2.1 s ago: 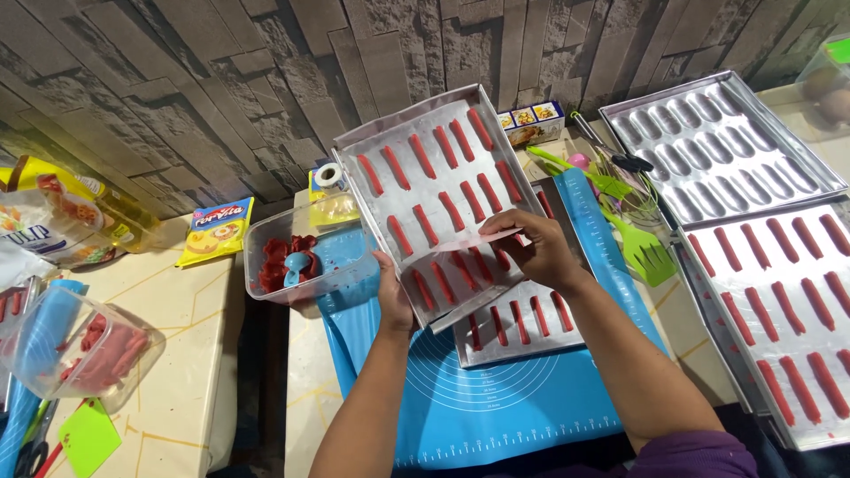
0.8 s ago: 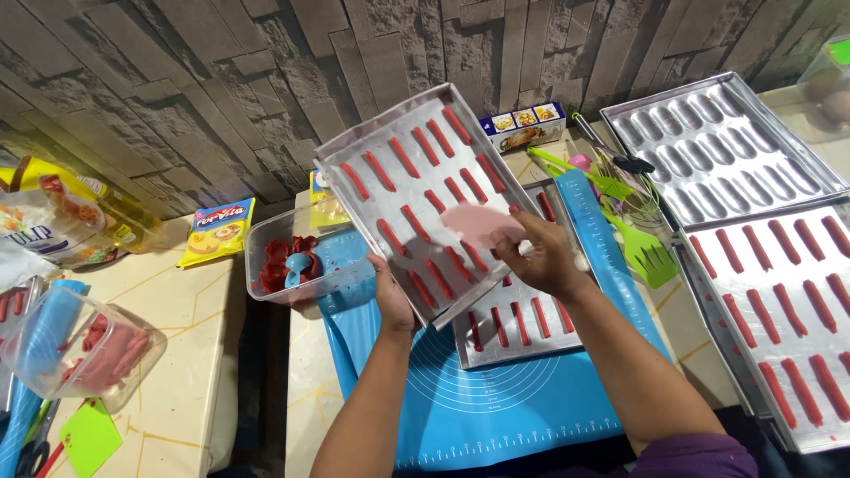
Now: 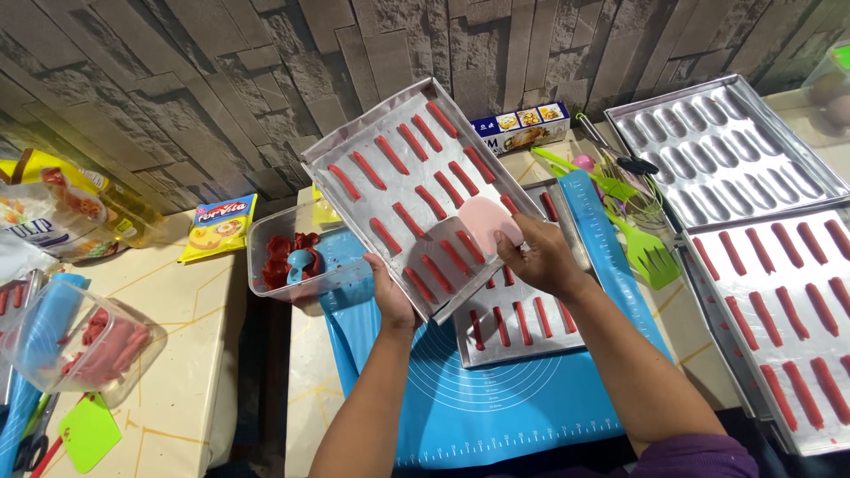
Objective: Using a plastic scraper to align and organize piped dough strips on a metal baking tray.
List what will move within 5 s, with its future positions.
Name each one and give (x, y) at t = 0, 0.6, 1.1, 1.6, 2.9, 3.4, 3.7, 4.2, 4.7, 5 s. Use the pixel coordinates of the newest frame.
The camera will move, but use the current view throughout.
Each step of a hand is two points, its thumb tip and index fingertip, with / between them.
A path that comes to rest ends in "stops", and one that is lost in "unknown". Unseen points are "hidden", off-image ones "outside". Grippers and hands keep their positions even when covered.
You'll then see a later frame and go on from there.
metal baking tray with red dough strips: (424, 198) (421, 199) (419, 201) (422, 202) (454, 207) (452, 208) (445, 204) (439, 204) stops
pink plastic scraper: (489, 224) (489, 221) (477, 237) (455, 264) (451, 266) (450, 268) (467, 250) (473, 278) (467, 282) (463, 284)
left hand: (354, 250)/(410, 225) (353, 249)/(407, 223) (349, 253)/(407, 227) (360, 253)/(416, 234) (382, 249)/(423, 230) (378, 242)/(423, 228) (365, 243)/(417, 224) stops
right hand: (492, 237)/(502, 241) (495, 233)/(498, 218) (482, 255)/(475, 229) (462, 274)/(448, 254) (478, 259)/(463, 262) (474, 261)/(461, 263) (482, 245)/(474, 246) (496, 267)/(475, 269) (494, 271)/(468, 275) (482, 273)/(462, 275)

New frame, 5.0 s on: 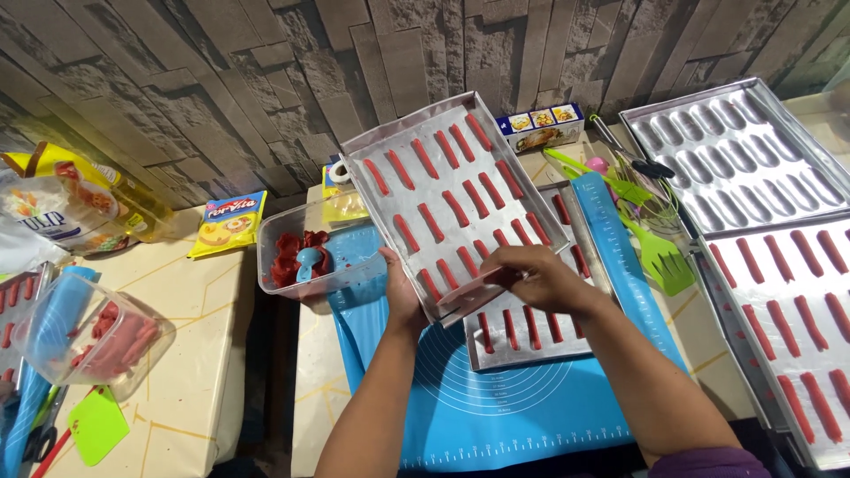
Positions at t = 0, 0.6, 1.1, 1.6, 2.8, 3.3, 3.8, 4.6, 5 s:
metal baking tray with red dough strips: (452, 204) (446, 205) (437, 200) stops
pink plastic scraper: (475, 285) (503, 266) (523, 218) (485, 249) (491, 253) (486, 260) (488, 256) (490, 254) (479, 250)
right hand: (495, 275)/(476, 277) (521, 249)/(505, 250) (542, 223)/(545, 221) (501, 257)/(498, 246) (518, 244)/(510, 243) (512, 252)/(505, 250) (517, 244)/(512, 246) (517, 247)/(510, 245) (500, 251)/(501, 250)

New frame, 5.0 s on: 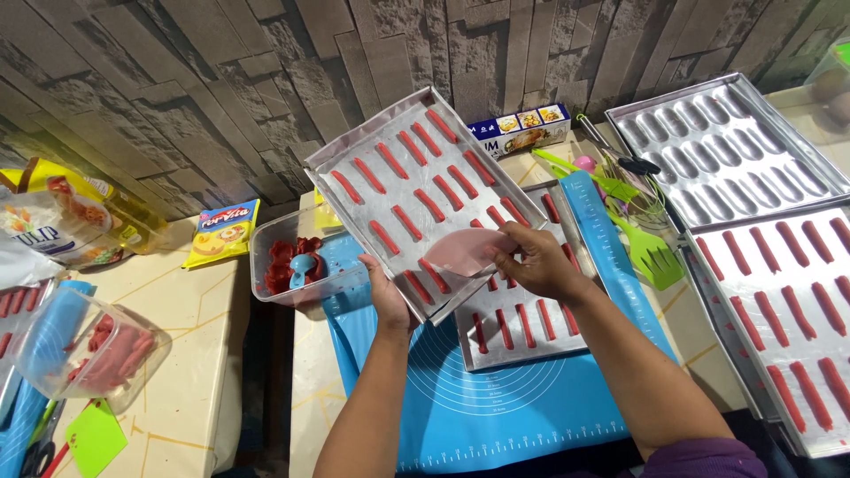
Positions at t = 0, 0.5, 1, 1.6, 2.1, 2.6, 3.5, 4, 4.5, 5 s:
pink plastic scraper: (469, 251) (479, 243) (477, 243) (532, 194) (538, 189) (534, 190) stops
right hand: (489, 252)/(490, 251) (487, 248)/(489, 241) (483, 254)/(477, 239) (557, 196)/(555, 200) (553, 188)/(551, 186) (546, 195)/(546, 192) (535, 202)/(536, 198) (546, 198)/(546, 196) stops

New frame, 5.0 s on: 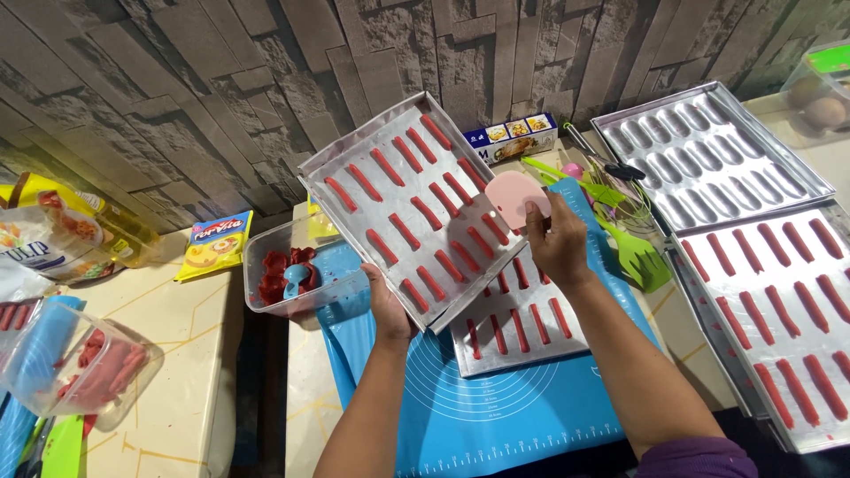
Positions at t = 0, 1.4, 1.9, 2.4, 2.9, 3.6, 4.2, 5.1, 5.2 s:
metal baking tray with red dough strips: (417, 208) (444, 213) (454, 215) (476, 227) (473, 225) (474, 225) (463, 216) (448, 210) (444, 208)
pink plastic scraper: (517, 198) (535, 182) (541, 187) (559, 187) (557, 191) (560, 186) (568, 168) (549, 180) (548, 179)
left hand: (353, 259)/(398, 235) (370, 250)/(417, 232) (376, 252)/(407, 223) (395, 264)/(410, 231) (392, 264)/(401, 233) (392, 261)/(399, 230) (383, 260)/(393, 228) (375, 257)/(384, 229) (375, 256)/(382, 229)
right hand: (535, 204)/(534, 203) (544, 197)/(550, 189) (554, 192)/(553, 190) (578, 182)/(585, 180) (585, 181)/(590, 176) (582, 180)/(586, 178) (587, 186)/(589, 194) (565, 195)/(567, 201) (559, 196)/(565, 198)

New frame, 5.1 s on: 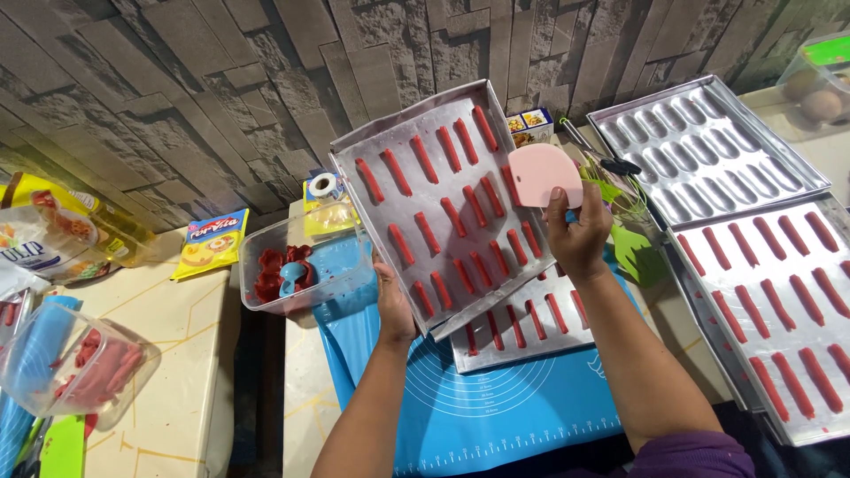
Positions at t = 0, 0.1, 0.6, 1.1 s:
pink plastic scraper: (545, 175) (544, 175) (520, 186) (524, 182)
right hand: (560, 190)/(563, 197) (555, 192)/(561, 193) (524, 203)/(530, 210) (532, 202)/(536, 206)

